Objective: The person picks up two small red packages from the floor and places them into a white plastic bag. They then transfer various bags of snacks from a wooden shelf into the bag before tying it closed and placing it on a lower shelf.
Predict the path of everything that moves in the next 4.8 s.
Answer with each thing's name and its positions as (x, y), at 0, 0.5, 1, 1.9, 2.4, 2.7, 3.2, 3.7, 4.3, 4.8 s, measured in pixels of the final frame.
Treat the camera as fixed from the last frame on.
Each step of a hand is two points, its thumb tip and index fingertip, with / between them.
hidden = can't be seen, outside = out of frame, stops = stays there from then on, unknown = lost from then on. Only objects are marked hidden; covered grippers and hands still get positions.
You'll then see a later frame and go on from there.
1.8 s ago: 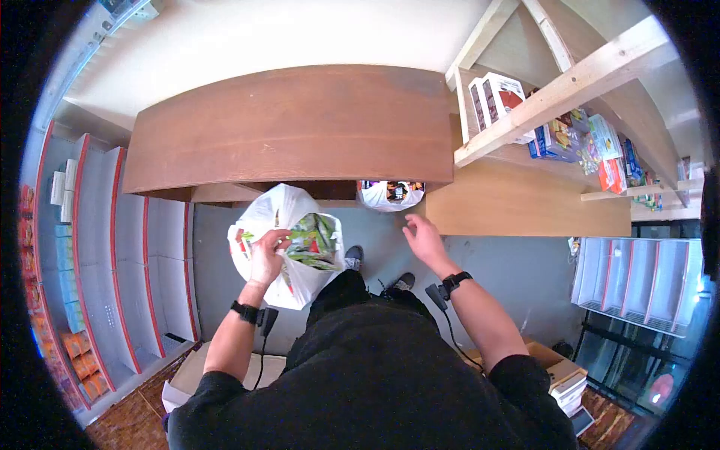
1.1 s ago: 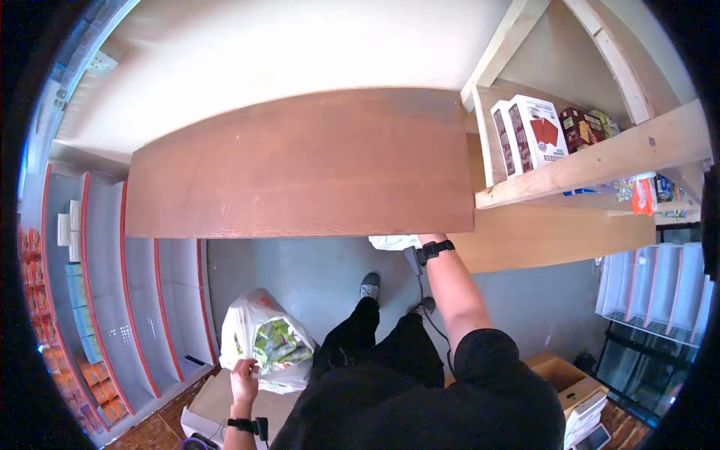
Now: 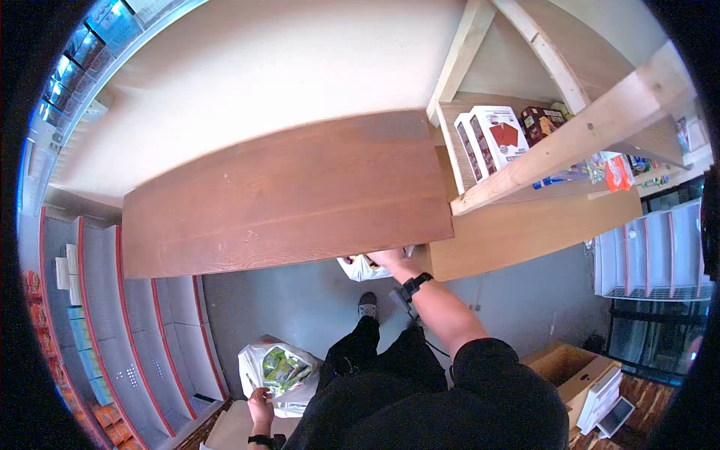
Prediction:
white plastic bag of green snack packets: (279, 377) (275, 374) (289, 392) (376, 354) (419, 382) (448, 404) (488, 386) (525, 353) (593, 319) (631, 249)
white plastic bag of purple and red chip packets: (366, 265) (382, 334) (499, 404) (613, 283) (572, 228) (570, 226) (566, 222) stops
small red snack packet: hidden hidden (478, 446) (421, 300) stops
left hand: (268, 396)/(267, 393) (267, 401)/(268, 398) (284, 425)/(285, 420) (384, 392)/(379, 389) (430, 405)/(428, 399) (458, 422)/(453, 419) (520, 426)/(515, 419) (564, 373)/(559, 367) (628, 317)/(626, 316) (666, 243)/(665, 242)
right hand: (361, 241)/(365, 223) (398, 356)/(402, 353) (515, 427)/(522, 420) (658, 261)/(656, 264) (614, 204)/(610, 207) (612, 209)/(605, 212) (613, 286)/(617, 268) (597, 283)/(600, 267) (596, 320)/(592, 312) (646, 281)/(645, 271)

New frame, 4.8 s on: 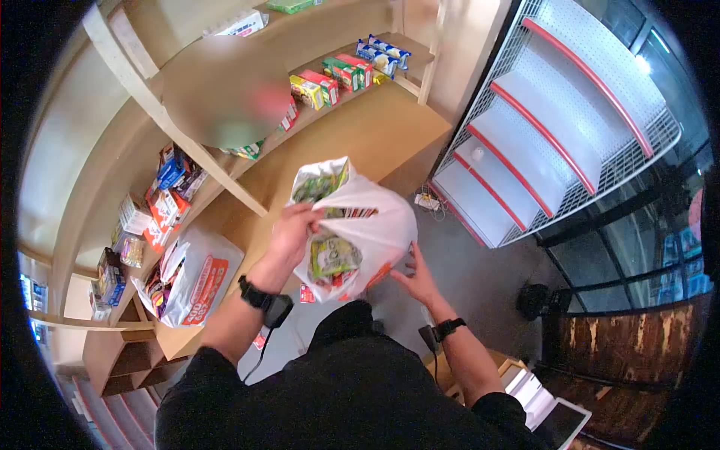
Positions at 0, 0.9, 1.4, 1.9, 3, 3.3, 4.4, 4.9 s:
white plastic bag of green snack packets: (351, 229) (353, 147) (348, 147) (345, 158) stops
bunch of yellow-green and beige snack packets: (333, 256) (353, 151) (344, 152) (351, 140) hidden hidden hidden hidden
left hand: (320, 212)/(321, 210) (345, 94)/(343, 96) (341, 143)/(324, 139) (347, 271)/(340, 275) (283, 408)/(287, 409) (264, 402)/(267, 404) (264, 343)/(263, 344) (259, 338)/(253, 341)
right hand: (392, 273)/(414, 243) (379, 134)/(392, 118) (390, 140)/(392, 125) (393, 162)/(395, 163) (303, 288)/(309, 285) (283, 300)/(288, 299) (308, 290)/(312, 295) (295, 290)/(300, 292)

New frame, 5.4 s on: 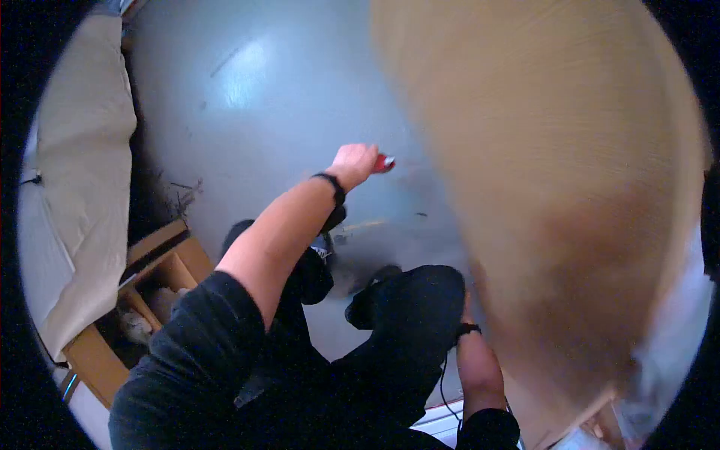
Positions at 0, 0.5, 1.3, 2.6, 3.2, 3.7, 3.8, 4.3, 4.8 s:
white plastic bag of green snack packets: (675, 349) (675, 349) (675, 349) (675, 349) (675, 349) (675, 349) (675, 349) (675, 349) (578, 434)
small red snack packet: (382, 163) outside hidden hidden hidden hidden hidden hidden hidden
small red snack packet: (454, 301) (457, 403) hidden hidden hidden hidden hidden hidden hidden
left hand: (372, 164)/(369, 160) outside unknown
right hand: (457, 277)/(453, 285) outside/(481, 433) unknown

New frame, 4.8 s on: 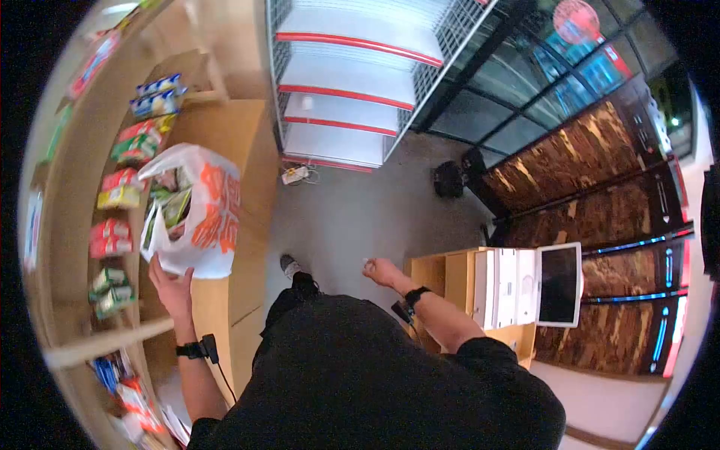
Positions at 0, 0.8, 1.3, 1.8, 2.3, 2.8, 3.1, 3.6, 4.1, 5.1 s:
white plastic bag of green snack packets: (191, 211) (193, 198) (192, 197) (188, 211) (183, 210) (181, 208) (177, 203) (179, 205) (163, 196) (183, 211)
left hand: (189, 270)/(156, 251) (166, 216)/(155, 218) (140, 204)/(142, 214) (104, 236)/(110, 239) (127, 245)/(126, 243) (134, 232)/(137, 236) (141, 231)/(144, 235) (134, 227)/(139, 230) (119, 239)/(123, 240) (119, 239)/(107, 242)
right hand: (363, 272)/(367, 266) (193, 166)/(193, 166) (201, 169)/(201, 166) (184, 193)/(181, 188) (182, 185)/(181, 177) (193, 165)/(172, 146) (164, 149)/(158, 134) (190, 162)/(194, 154) (169, 115)/(186, 118) (193, 151)/(190, 146)

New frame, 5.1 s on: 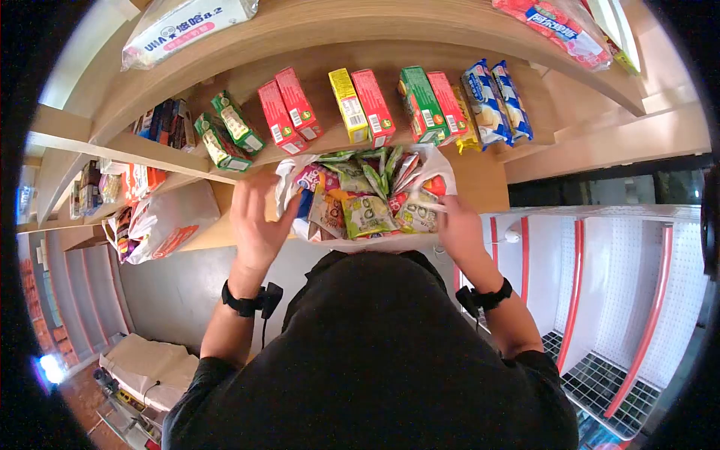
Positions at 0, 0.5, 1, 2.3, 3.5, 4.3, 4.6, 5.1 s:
bunch of yellow-green and beige snack packets: (369, 216) (369, 216) (375, 216) (398, 221) (508, 209) (465, 166) stops
left hand: (292, 192)/(276, 177) (333, 220)/(345, 207) (315, 222)/(322, 214) (362, 236)/(359, 209) (408, 224)/(405, 198) (368, 236)/(361, 229) (364, 227)/(360, 216) (350, 224)/(343, 213)
right hand: (438, 214)/(443, 204) (425, 236)/(430, 221) (424, 228)/(439, 195) (425, 212)/(437, 188) (518, 217)/(514, 197) (471, 181)/(472, 181) (437, 225)/(428, 218) (433, 204)/(435, 195)

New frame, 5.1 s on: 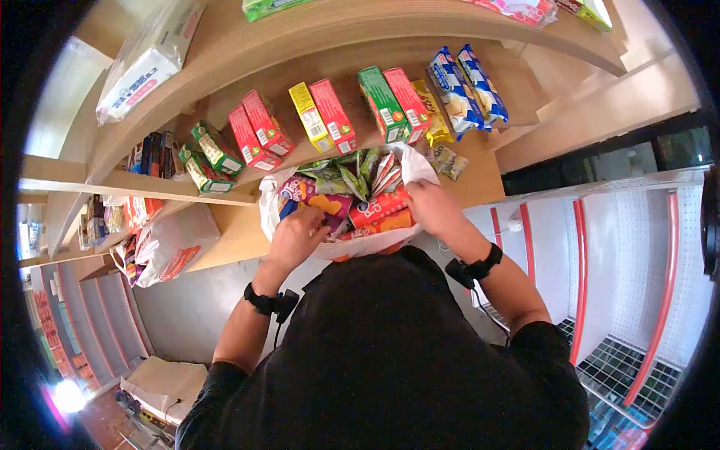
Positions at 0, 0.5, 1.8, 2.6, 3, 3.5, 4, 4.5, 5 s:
bunch of green and white snack packets: (362, 173) (368, 169) (366, 202) (458, 159) (447, 160) (454, 163) stops
bunch of red and silver snack packets: (387, 174) (387, 174) (387, 174) (387, 174) (387, 174) (384, 175) (381, 176) (383, 187) (472, 191)
left hand: (326, 231)/(319, 221) (330, 232)/(321, 225) (326, 238)/(315, 230) (328, 238)/(320, 227) (330, 238)/(323, 229) (328, 241)/(321, 234) stops
right hand: (410, 201)/(411, 193) (356, 195)/(363, 151) (367, 197)/(372, 178) (465, 160)/(471, 155) (445, 165)/(452, 159) (381, 207)/(376, 185) (394, 182)/(385, 170) (402, 201)/(391, 173) (472, 194)/(474, 192)

